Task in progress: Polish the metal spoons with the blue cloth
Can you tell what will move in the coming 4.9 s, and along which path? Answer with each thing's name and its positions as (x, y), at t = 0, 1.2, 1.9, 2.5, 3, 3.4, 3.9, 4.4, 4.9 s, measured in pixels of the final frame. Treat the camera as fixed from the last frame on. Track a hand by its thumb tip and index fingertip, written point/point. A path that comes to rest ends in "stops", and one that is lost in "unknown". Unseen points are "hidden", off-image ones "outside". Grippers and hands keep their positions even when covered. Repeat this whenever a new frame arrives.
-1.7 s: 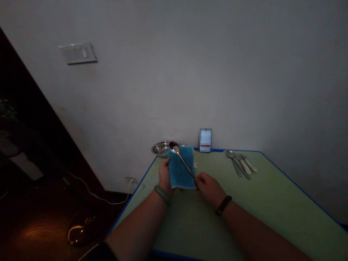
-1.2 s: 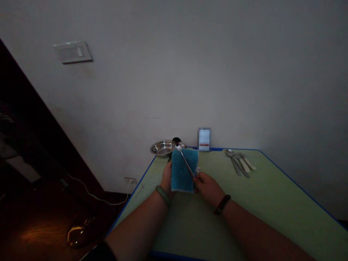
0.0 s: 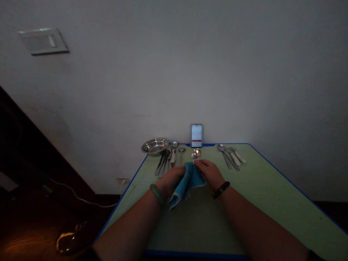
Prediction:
blue cloth: (188, 183) (188, 185) (188, 185) (187, 186) (186, 185) (182, 172) (182, 175) (186, 174) (166, 159)
long metal spoon: (194, 159) (199, 161) (203, 161) (207, 159) (217, 158) (214, 165) (201, 184) (195, 199) (181, 171)
left hand: (193, 169)/(195, 164) (188, 167)/(193, 167) (194, 174)/(196, 176) (193, 174)/(196, 177) (192, 173)/(195, 173) (179, 157)/(184, 162) (184, 161)/(189, 162) (186, 162)/(186, 160) (160, 151)/(161, 149)
right hand: (195, 161)/(193, 166) (202, 157)/(203, 165) (208, 153)/(207, 160) (213, 152)/(211, 157) (228, 151)/(225, 153) (220, 146)/(217, 149) (192, 166)/(195, 153) (188, 171)/(192, 168) (187, 176)/(186, 178)

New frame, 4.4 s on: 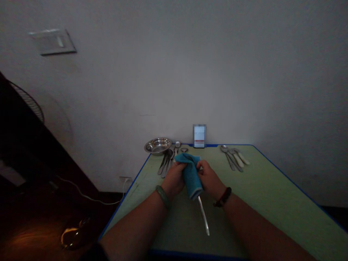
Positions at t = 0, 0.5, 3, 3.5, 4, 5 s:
blue cloth: (190, 174) (170, 158) (172, 166) stops
long metal spoon: (200, 199) (185, 171) (234, 153) (237, 157) (237, 158) (235, 159)
left hand: (190, 163)/(190, 160) (165, 151)/(165, 148) (163, 154)/(175, 153) stops
right hand: (193, 172)/(196, 169) (191, 176)/(190, 179) (244, 160)/(243, 166) (249, 163)/(252, 171) unknown

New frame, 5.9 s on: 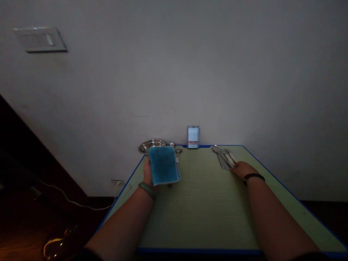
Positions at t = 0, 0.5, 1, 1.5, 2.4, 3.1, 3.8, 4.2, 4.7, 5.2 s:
long metal spoon: (178, 157) (178, 157) (178, 157) (178, 157) (169, 159) (172, 162) (173, 161) (173, 159) (172, 163) (170, 162)
right hand: (231, 170)/(233, 172) (231, 170)/(233, 172) (230, 161)/(232, 165) (200, 174)/(200, 174) (177, 164)/(181, 165) (181, 168)/(184, 169) unknown

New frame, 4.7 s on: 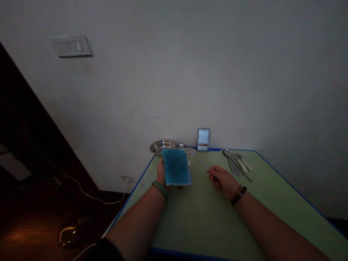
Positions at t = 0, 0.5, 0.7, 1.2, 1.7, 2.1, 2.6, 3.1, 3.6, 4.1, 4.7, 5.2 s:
long metal spoon: (203, 164) (202, 162) (201, 165) (199, 164) (195, 166) (191, 169) (189, 170) (190, 169) stops
left hand: (168, 155)/(178, 156) (170, 155)/(180, 156) (171, 155)/(180, 156) (171, 155)/(180, 156) (171, 155)/(180, 156) (172, 154)/(182, 154) (171, 153)/(182, 154) (172, 152)/(183, 151) (173, 152)/(183, 150) (174, 153)/(184, 151) (166, 152)/(180, 149) (170, 152)/(183, 150)
right hand: (208, 169)/(210, 173) (207, 170)/(209, 173) (206, 171)/(207, 175) (206, 172)/(205, 175) (204, 175)/(199, 171) (201, 178)/(197, 171) (201, 179)/(198, 176) (201, 179)/(200, 179) (200, 179)/(196, 179) (200, 178)/(195, 178) (200, 179)/(195, 180) (200, 177)/(197, 181)

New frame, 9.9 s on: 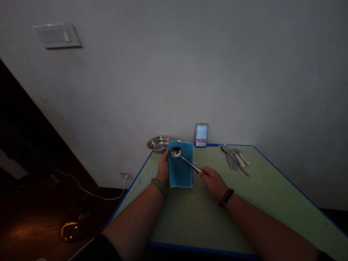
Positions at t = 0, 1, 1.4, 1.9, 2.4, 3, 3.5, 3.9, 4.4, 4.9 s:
blue cloth: (181, 165) (182, 166) (179, 165) (180, 165) (180, 165) (180, 165) (187, 170) (191, 173) (191, 173) (188, 170)
long metal spoon: (189, 162) (189, 162) (189, 162) (187, 164) (190, 161) (188, 163) (192, 159) (194, 158) (194, 157) (192, 160)
left hand: (171, 149)/(181, 148) (172, 150)/(183, 150) (169, 149)/(180, 149) (171, 149)/(181, 149) (170, 150)/(182, 149) (170, 150)/(180, 148) (179, 153)/(188, 154) (187, 160)/(195, 160) (186, 159)/(195, 161) (180, 154)/(191, 155)

